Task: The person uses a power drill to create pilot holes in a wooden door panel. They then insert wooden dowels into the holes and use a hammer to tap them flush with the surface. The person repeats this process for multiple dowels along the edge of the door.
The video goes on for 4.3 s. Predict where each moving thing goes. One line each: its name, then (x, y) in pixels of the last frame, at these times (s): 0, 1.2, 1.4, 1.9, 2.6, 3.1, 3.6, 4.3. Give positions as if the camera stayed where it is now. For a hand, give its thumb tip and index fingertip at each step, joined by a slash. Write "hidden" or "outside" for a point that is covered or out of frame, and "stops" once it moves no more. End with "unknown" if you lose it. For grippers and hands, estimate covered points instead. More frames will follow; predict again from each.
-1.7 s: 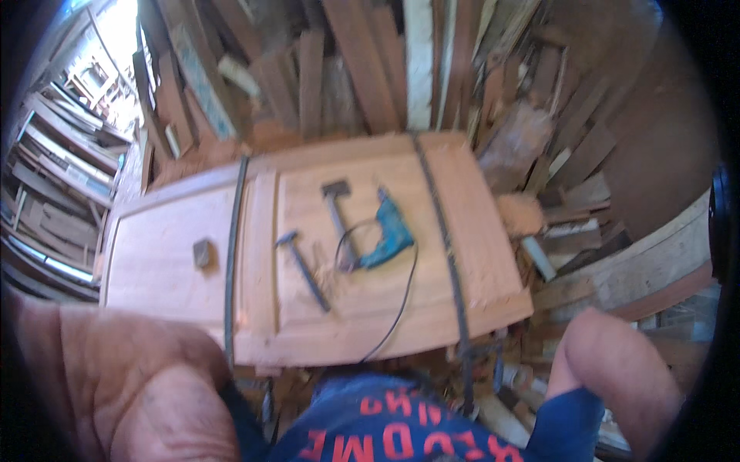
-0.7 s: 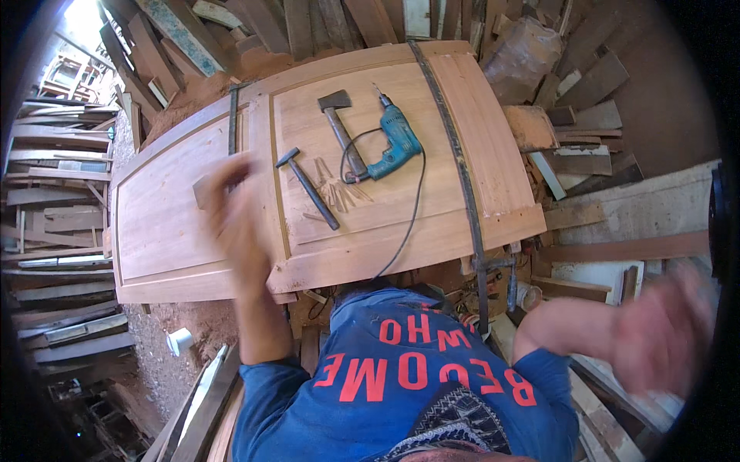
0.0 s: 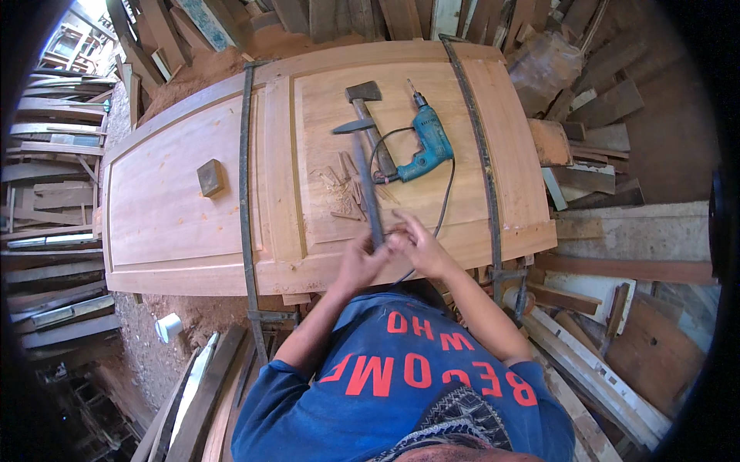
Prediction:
hammer with dark handle: (365, 179) (537, 291) (545, 301) (555, 308) (551, 281) (547, 256) (590, 258) (542, 263)
small wooden dowel: hidden (339, 180) (390, 189) (511, 225) (521, 230) (523, 231) stops
left hand: (390, 244)/(389, 242) (329, 172)/(332, 167) (383, 184)/(386, 178) (504, 218)/(503, 214) (511, 227)/(512, 225) (512, 231)/(513, 227) (452, 269)/(466, 243) (436, 258)/(456, 237)
right hand: (396, 236)/(393, 224) (521, 292)/(521, 294) (530, 300)/(531, 302) (538, 309)/(538, 310) (544, 292)/(547, 283) (540, 270)/(543, 260) (575, 277)/(580, 265) (539, 273)/(542, 268)

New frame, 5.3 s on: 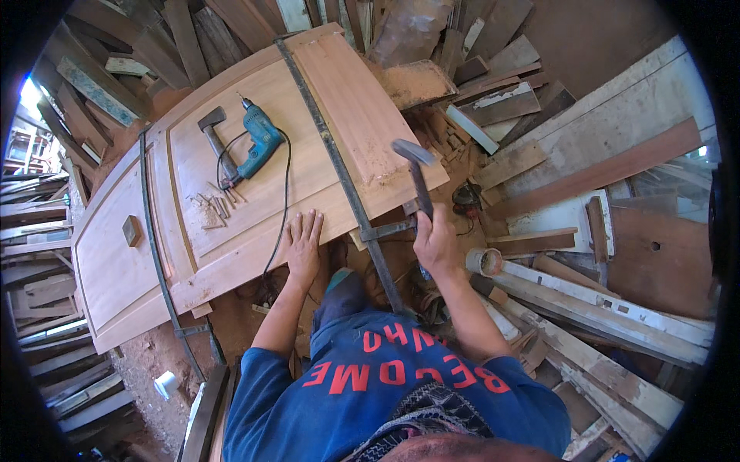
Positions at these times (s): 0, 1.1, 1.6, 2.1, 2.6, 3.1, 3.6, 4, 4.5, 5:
hammer with dark handle: (421, 188) (425, 209) (442, 217) (463, 234) (456, 196) (437, 182) (463, 162) (457, 166) (435, 186) (436, 168)
small wooden dowel: hidden (206, 218) (341, 160) (409, 159) (415, 161) (415, 161) (412, 160) (413, 161) stops
left hand: (310, 246)/(319, 214) (217, 220)/(206, 217) (335, 162)/(335, 159) (407, 165)/(410, 163) (405, 166)/(409, 164) (407, 167)/(410, 163) (406, 166)/(410, 163) (406, 168)/(410, 163) (409, 169)/(411, 163) (331, 233)/(330, 202)
right hand: (416, 215)/(424, 212) (430, 224)/(437, 229) (444, 234)/(450, 238) (461, 251)/(465, 255) (455, 217)/(460, 220) (439, 204)/(447, 202) (461, 187)/(466, 182) (456, 191)/(461, 190) (439, 206)/(449, 202) (442, 198)/(451, 195)

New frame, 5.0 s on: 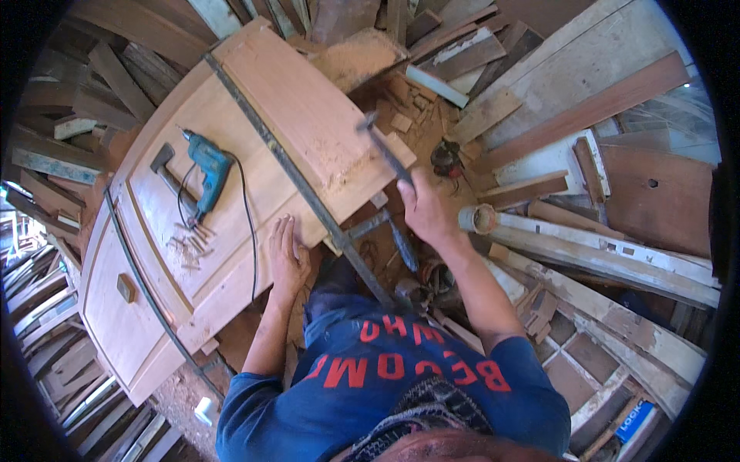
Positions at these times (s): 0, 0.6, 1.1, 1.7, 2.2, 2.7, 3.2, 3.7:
hammer with dark handle: (391, 158) (469, 222) (401, 179) (407, 180) (375, 195) (381, 189) (314, 167) (306, 134)
small wooden dowel: (190, 267) (190, 267) (190, 267) (190, 267) (190, 267) (190, 267) (182, 262) (191, 74)
left hand: (303, 247)/(293, 218) (284, 261)/(281, 230) (284, 260)/(281, 225) (285, 262)/(281, 228) (287, 263)/(281, 230) (240, 268)/(237, 260) (189, 262)/(190, 266) (197, 81)/(197, 80)
right hand: (405, 191)/(415, 183) (416, 196)/(424, 195) (408, 194)/(418, 195) (405, 195)/(414, 190) (384, 218)/(397, 214) (383, 207)/(393, 207) (319, 186)/(331, 185) (306, 151)/(319, 155)

